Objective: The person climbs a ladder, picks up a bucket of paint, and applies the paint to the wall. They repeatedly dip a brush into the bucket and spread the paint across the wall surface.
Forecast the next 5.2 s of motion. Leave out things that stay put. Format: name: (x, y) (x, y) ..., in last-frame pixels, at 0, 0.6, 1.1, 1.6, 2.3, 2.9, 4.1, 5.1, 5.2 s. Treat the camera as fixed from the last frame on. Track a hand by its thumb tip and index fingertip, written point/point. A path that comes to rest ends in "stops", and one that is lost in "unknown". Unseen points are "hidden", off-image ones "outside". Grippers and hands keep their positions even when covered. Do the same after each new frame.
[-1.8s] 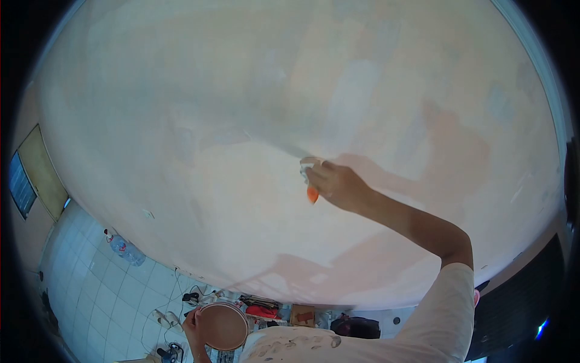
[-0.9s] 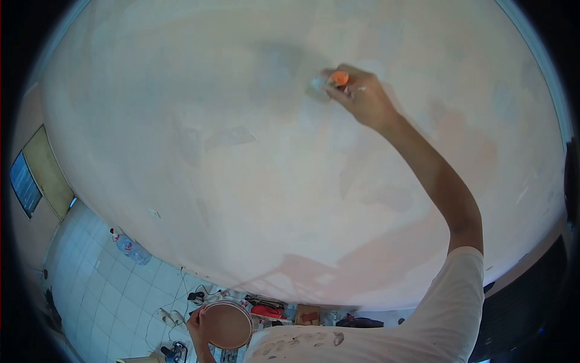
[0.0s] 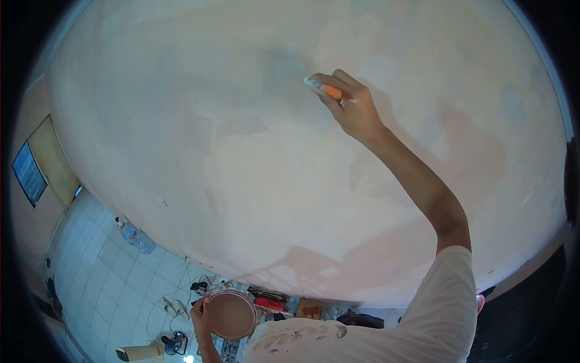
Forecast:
paintbrush with orange-tipped handle: (321, 88) (325, 90) (298, 196) (297, 262) (266, 287) (232, 313) (252, 297) (233, 315) (229, 315)
right hand: (320, 97)/(317, 87) (324, 99)/(323, 96) (297, 201)/(305, 200) (294, 258)/(297, 258) (268, 284)/(263, 283) (233, 317)/(235, 313) (261, 280)/(257, 286) (234, 317)/(230, 313) (231, 319)/(229, 314)

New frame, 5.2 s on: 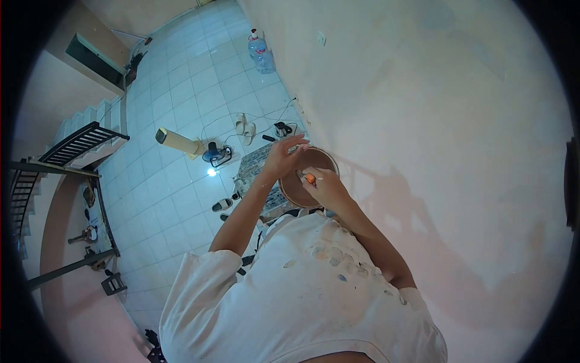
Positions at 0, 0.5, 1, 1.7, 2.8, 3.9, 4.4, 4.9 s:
paintbrush with orange-tipped handle: (306, 177) (326, 170) (353, 177) (533, 160) (472, 238) hidden hidden hidden
left hand: (306, 147)/(306, 140) (306, 145)/(306, 135) (299, 144)/(297, 140) (294, 145)/(294, 140) (300, 146)/(301, 143) (307, 147)/(308, 144) (299, 144)/(299, 141) (298, 145)/(299, 141)
right hand: (304, 182)/(306, 176) (333, 165)/(327, 168) (367, 170)/(359, 171) (530, 167)/(535, 147) (474, 239)/(474, 234) unknown

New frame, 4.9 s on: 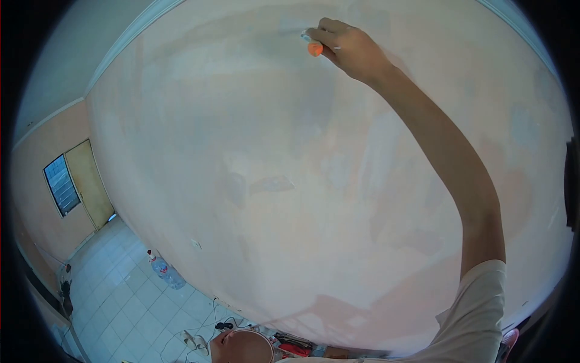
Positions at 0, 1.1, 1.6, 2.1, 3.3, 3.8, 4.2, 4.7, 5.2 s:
paintbrush with orange-tipped handle: (311, 42) (290, 51) (294, 15) (375, 39) (310, 36) (279, 55) (287, 40) (273, 60) (261, 22)
right hand: (322, 48)/(317, 42) (296, 57)/(298, 55) (296, 24)/(299, 19) (373, 47)/(370, 38) (314, 42)/(306, 31) (283, 57)/(284, 52) (284, 44)/(290, 41) (274, 72)/(277, 69) (259, 25)/(272, 24)

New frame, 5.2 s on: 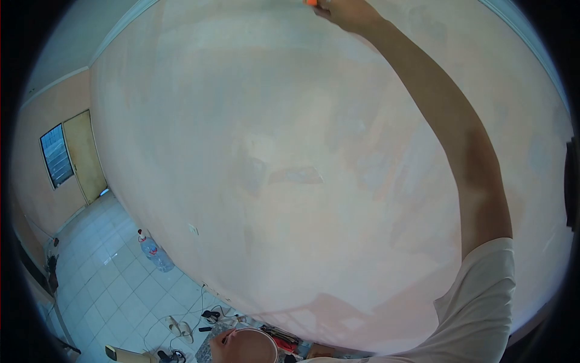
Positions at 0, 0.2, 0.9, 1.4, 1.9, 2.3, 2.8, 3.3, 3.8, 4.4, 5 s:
paintbrush with orange-tipped handle: (313, 3) (310, 24) (301, 90) (304, 252) (338, 276) (311, 318) (265, 339) (257, 341) (284, 325) (269, 340) (261, 347)
right hand: (311, 5)/(323, 8) (313, 26)/(322, 28) (313, 91)/(311, 89) (300, 256)/(295, 251) (338, 274)/(337, 271) (315, 313)/(311, 312) (266, 340)/(262, 338) (256, 343)/(255, 339) (294, 307)/(290, 315) (268, 339)/(267, 338) (260, 348)/(261, 345)

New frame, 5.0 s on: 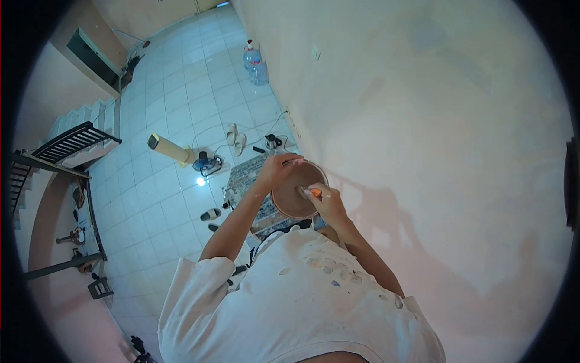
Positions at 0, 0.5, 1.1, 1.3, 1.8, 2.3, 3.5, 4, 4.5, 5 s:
paintbrush with orange-tipped handle: (308, 192) (320, 185) (390, 195) (423, 219) (426, 214) hidden hidden hidden hidden hidden
left hand: (301, 161)/(301, 157) (299, 160)/(299, 156) (293, 159)/(293, 155) (291, 158)/(291, 154) (291, 160)/(291, 155) (290, 157)/(290, 153) (295, 161)/(294, 156) (291, 167)/(290, 162) stops
right hand: (306, 192)/(309, 191) (333, 180)/(328, 180) (406, 202)/(397, 199) (435, 227)/(428, 220) (433, 215)/(432, 209) unknown

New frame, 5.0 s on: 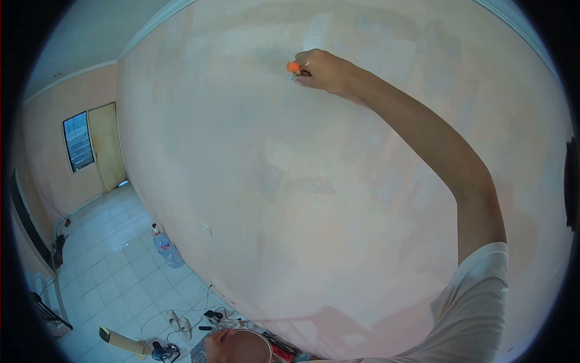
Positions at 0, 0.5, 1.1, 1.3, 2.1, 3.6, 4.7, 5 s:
paintbrush with orange-tipped handle: (294, 72) (314, 32) (329, 38) (338, 8) (354, 30) (382, 243) (306, 318) (374, 293)
right hand: (300, 78)/(303, 76) (310, 32)/(319, 33) (328, 42)/(336, 47) (334, 5)/(340, 8) (352, 28)/(360, 27) (377, 247)/(376, 235) (302, 318)/(299, 315) (374, 290)/(370, 288)

